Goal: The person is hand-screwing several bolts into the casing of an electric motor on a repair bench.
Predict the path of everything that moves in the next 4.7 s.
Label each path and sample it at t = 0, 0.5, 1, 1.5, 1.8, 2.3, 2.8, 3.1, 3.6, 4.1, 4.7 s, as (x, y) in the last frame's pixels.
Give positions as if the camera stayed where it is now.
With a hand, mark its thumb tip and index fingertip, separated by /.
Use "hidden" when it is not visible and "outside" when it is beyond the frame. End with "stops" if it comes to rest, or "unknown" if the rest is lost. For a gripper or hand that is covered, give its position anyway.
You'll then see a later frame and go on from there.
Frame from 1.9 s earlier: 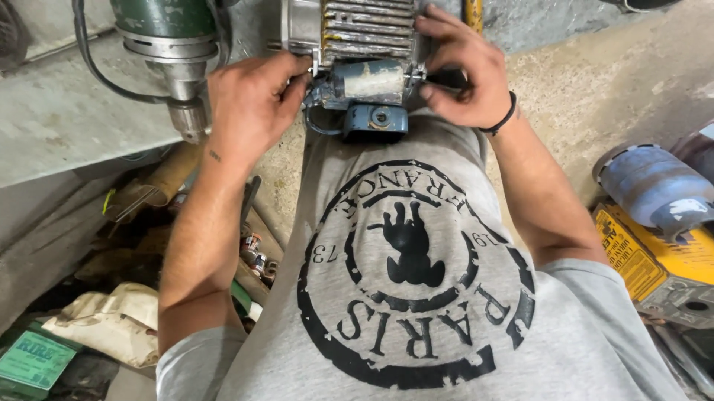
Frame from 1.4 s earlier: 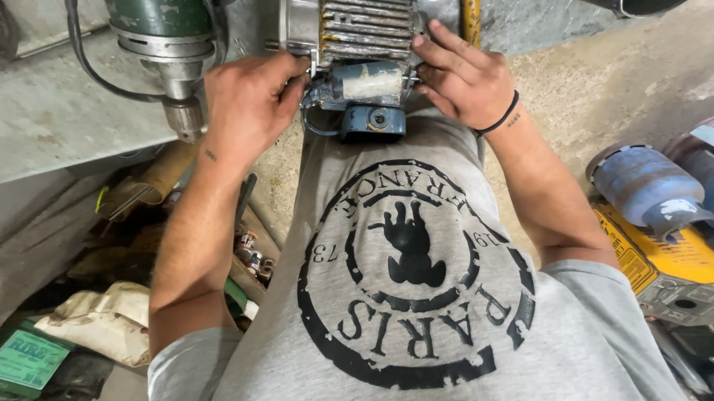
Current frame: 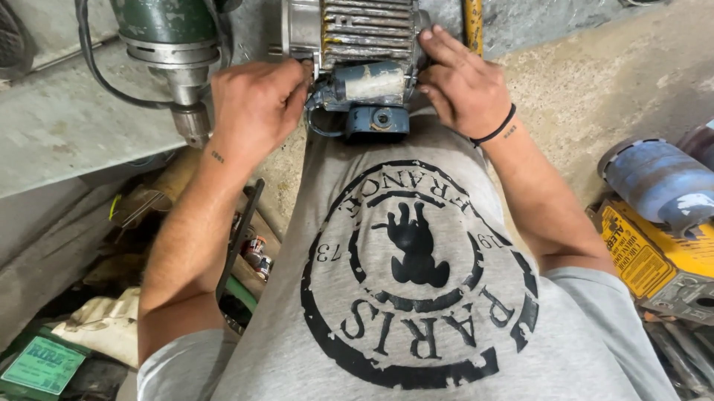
right hand: (420, 83)/(428, 76) (418, 85)/(429, 76) (422, 84)/(432, 68) (424, 77)/(431, 72) (417, 79)/(432, 72) (426, 79)/(430, 73) (428, 79)/(435, 73) (425, 82)/(433, 73) (418, 73)/(427, 72) (428, 81)/(437, 76) (435, 72)/(425, 77)

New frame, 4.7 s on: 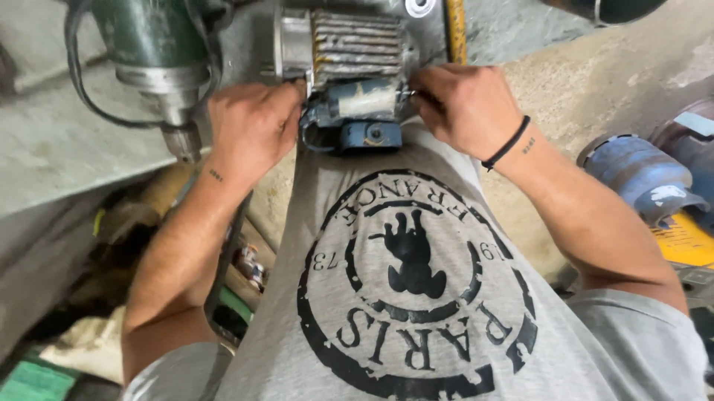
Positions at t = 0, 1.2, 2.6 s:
left hand: (287, 91)/(297, 105) (299, 98)/(302, 94) (263, 77)/(272, 51)
right hand: (424, 89)/(415, 94) (418, 112)/(429, 95) (440, 77)/(440, 72)

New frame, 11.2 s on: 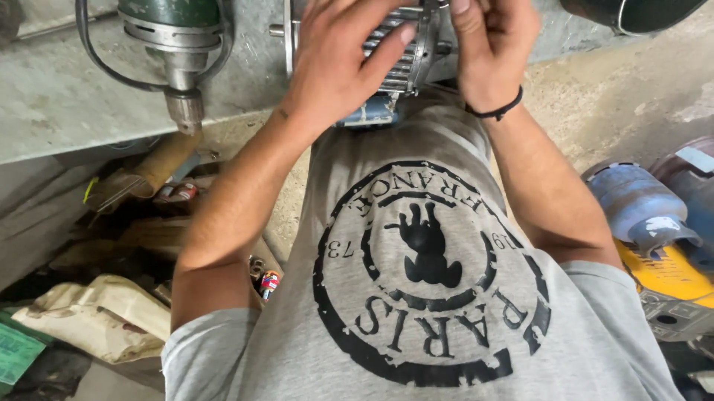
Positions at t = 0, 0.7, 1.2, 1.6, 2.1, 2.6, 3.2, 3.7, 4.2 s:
small steel bolt: (444, 4) (422, 22) (446, 6) (437, 9) stops
left hand: (413, 26)/outside (418, 20)/(415, 15) unknown
right hand: outside/(467, 10) (424, 26)/(430, 7) (446, 5)/(470, 24) (438, 21)/(444, 15) (436, 16)/(451, 16) (433, 22)/(442, 13) (434, 20)/(455, 20) (441, 27)/(451, 10) (440, 25)/(450, 13)

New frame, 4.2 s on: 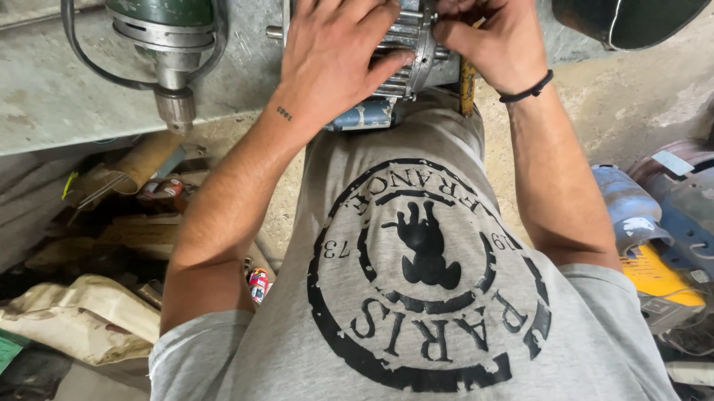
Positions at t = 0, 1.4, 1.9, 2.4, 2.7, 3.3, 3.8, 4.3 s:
small steel bolt: (432, 17) (432, 3) (427, 1) stops
right hand: (435, 28)/(444, 16) (435, 7)/outside (439, 3)/outside (440, 3)/outside (439, 9)/outside stops

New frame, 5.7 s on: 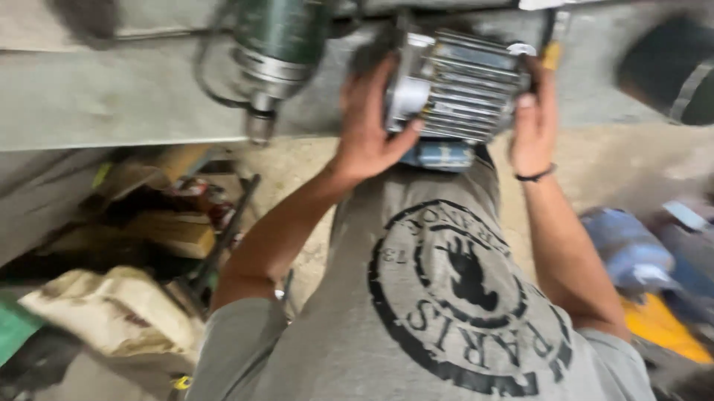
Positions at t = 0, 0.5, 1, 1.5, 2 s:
finned electric motor with blue capacitor: (457, 89) (461, 54) outside outside outside
left hand: (420, 121)/(393, 61) (408, 95)/(391, 34) outside outside (93, 62)/(112, 58)
right hand: (528, 103)/(526, 61) (525, 97)/(534, 43) (552, 30)/outside (521, 47)/outside outside

